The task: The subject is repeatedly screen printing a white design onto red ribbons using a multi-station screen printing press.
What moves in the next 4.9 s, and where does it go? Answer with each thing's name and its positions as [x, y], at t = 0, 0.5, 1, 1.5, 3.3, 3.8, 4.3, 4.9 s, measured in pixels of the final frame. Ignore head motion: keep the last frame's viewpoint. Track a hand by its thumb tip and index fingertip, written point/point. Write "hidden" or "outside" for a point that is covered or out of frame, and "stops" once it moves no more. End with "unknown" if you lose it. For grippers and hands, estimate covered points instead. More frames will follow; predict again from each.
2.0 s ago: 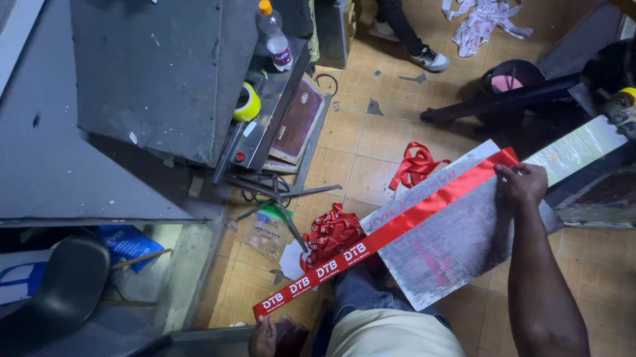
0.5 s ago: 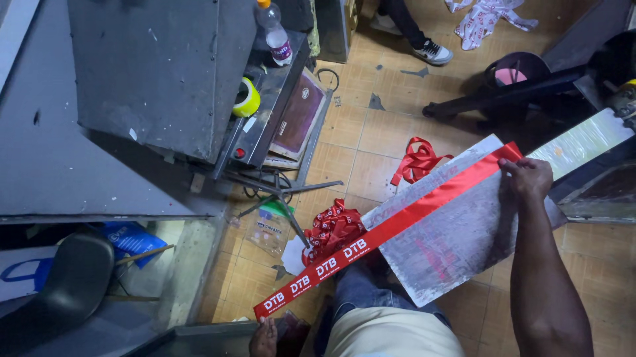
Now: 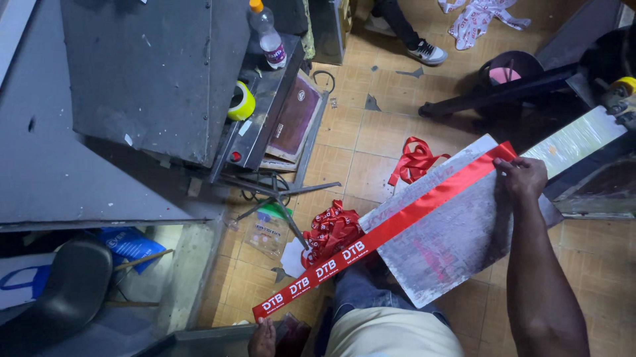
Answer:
long red satin ribbon: [388, 231] [388, 230] [422, 203] [420, 196] [323, 227] stops
wooden printing screen with white ink: hidden hidden hidden outside outside [625, 309] [499, 235] [473, 222]
small dark squeegee: hidden hidden hidden hidden outside outside outside [593, 157]
left hand: [260, 319]/[264, 316] [273, 327]/[270, 312] [369, 261]/[355, 237] [399, 266]/[380, 229] unknown
right hand: [495, 158]/[507, 169] [493, 159]/[508, 167] [380, 263]/[379, 234] [458, 173]/[475, 152] outside unknown

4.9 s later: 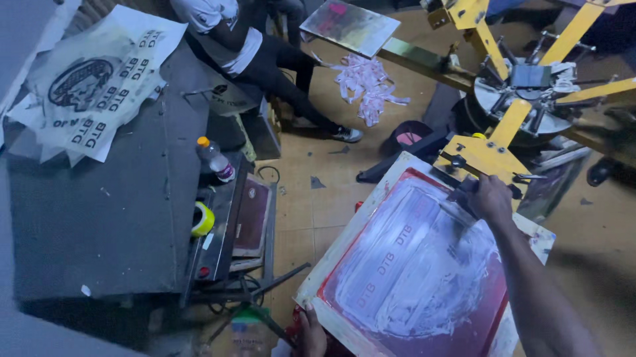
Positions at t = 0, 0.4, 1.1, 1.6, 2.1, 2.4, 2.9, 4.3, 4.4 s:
wooden printing screen with white ink: [417, 268] [419, 270] [431, 273] [434, 274] [429, 270] [428, 270] [433, 264] [428, 273] [427, 272]
small dark squeegee: [465, 198] [430, 230] [379, 270] [414, 205] [323, 298] [385, 255] [390, 254] [324, 309] [332, 311]
left hand: [307, 305]/[301, 307] [320, 315]/[317, 322] [336, 329]/[331, 327] [340, 331]/[340, 332] [333, 325]/[332, 322] [335, 327]/[338, 333] [336, 328]/[336, 328] stops
right hand: [471, 191]/[480, 182] [438, 225]/[441, 228] [405, 281]/[399, 256] [418, 198]/[431, 193] [351, 314]/[346, 295] [420, 255]/[412, 246] [415, 254]/[416, 247] [352, 340]/[353, 320] [356, 333]/[362, 320]

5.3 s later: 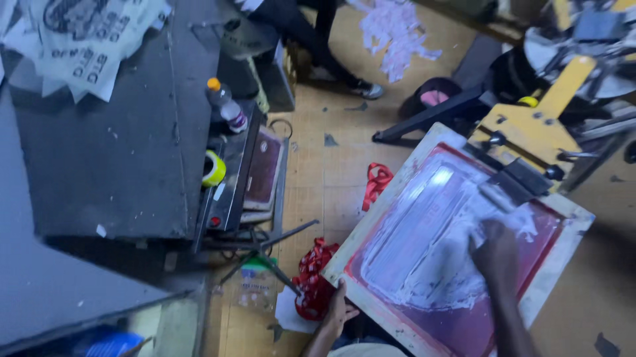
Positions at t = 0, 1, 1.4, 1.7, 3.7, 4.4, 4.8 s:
long red satin ribbon: [313, 278] [313, 278] [313, 278] [313, 278] [313, 278] [422, 238] [428, 232]
wooden printing screen with white ink: [455, 248] [450, 254] [473, 254] [533, 264] outside [565, 189] [565, 189]
yellow-armed press carousel: [596, 28] [596, 28] [596, 28] [596, 28] [599, 61] [546, 62] [546, 62]
left hand: [340, 279]/[343, 286] [340, 273]/[344, 290] [355, 286]/[360, 284] [384, 302]/[384, 308] [446, 337]/[446, 335] [392, 303]/[386, 299] [389, 300]/[386, 299]
right hand: [473, 233]/[482, 221] [385, 317]/[380, 308] [365, 349]/[378, 326] [397, 351]/[399, 332] outside [512, 264]/[517, 259] [473, 263]/[475, 256]

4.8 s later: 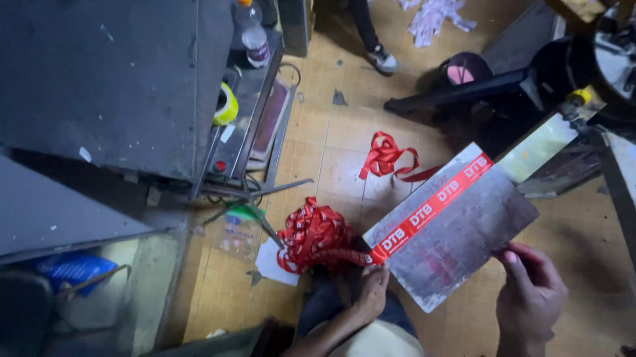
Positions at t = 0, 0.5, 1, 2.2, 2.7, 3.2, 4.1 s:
long red satin ribbon: [429, 209] [424, 202] [420, 198] [437, 201] [411, 215] [387, 218] [379, 239]
left hand: [384, 268]/[380, 267] [375, 261]/[375, 256] [373, 259]/[371, 253] [417, 248]/[412, 253] [335, 283]/[336, 277] [274, 327]/[272, 309] [248, 351]/[246, 342]
right hand: [512, 255]/[515, 248] [540, 263]/[545, 252] [593, 268]/[593, 253] [463, 201]/[456, 199] [484, 165]/[462, 166] [492, 145]/[494, 140] [481, 158]/[492, 158]

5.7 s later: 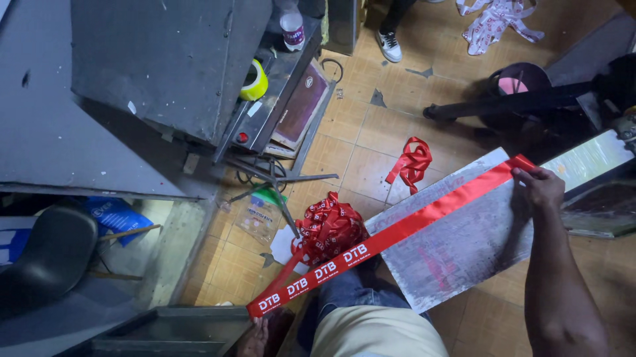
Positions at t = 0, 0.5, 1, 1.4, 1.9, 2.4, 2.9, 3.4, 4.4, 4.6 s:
long red satin ribbon: [396, 234] [396, 234] [396, 232] [426, 213] [449, 199] [450, 197] [346, 200] stops
right hand: [514, 167]/[526, 170] [514, 165]/[528, 169] [512, 167]/[526, 171] [525, 169]/[533, 175] [437, 221]/[449, 194] [433, 216]/[451, 191] [398, 268]/[402, 252] outside unknown

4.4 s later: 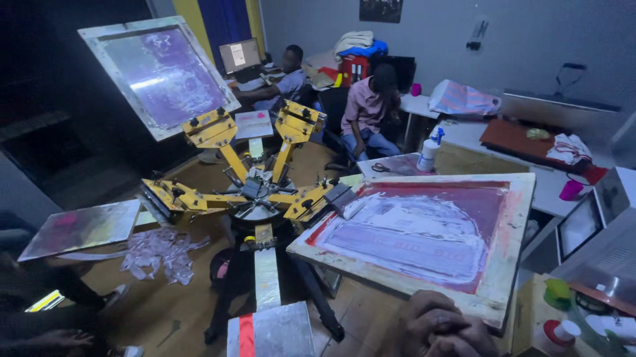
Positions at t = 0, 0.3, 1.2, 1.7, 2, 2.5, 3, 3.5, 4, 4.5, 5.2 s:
wooden printing screen with white ink: [417, 233] [417, 233] [346, 304] outside outside outside outside outside outside outside outside
small dark squeegee: [342, 199] [342, 199] [342, 199] [342, 199] [342, 199] [274, 287] [273, 353] [247, 315] outside [256, 346] outside

